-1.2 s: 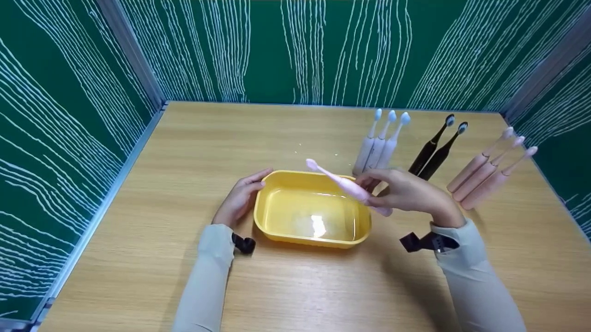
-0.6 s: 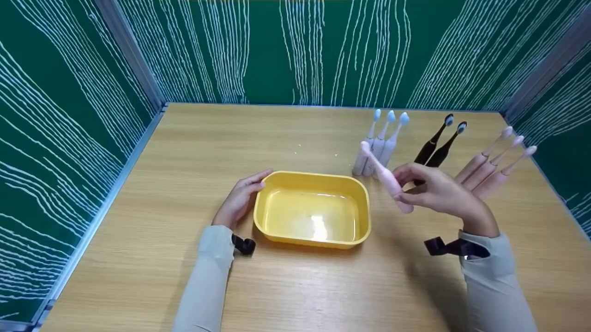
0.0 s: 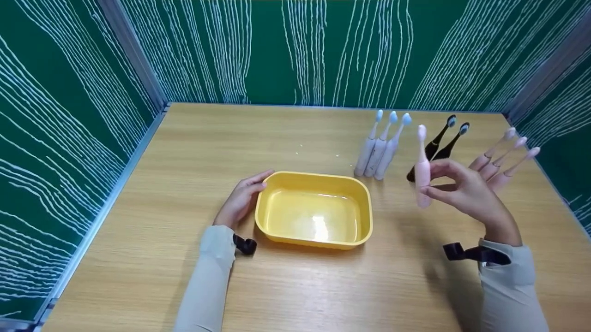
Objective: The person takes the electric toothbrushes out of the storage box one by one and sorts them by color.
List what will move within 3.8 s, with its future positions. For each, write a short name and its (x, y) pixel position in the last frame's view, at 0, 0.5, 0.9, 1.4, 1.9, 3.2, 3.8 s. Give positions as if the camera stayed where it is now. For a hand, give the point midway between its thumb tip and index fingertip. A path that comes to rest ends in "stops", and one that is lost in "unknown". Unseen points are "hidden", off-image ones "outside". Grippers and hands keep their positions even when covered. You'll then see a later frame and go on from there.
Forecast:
pink electric toothbrush: (423, 170) (450, 167) (474, 172) (499, 180) (512, 187) (508, 193) (508, 193)
right hand: (436, 178) (459, 177) (478, 177) (503, 184) (516, 189) (514, 194) (512, 195)

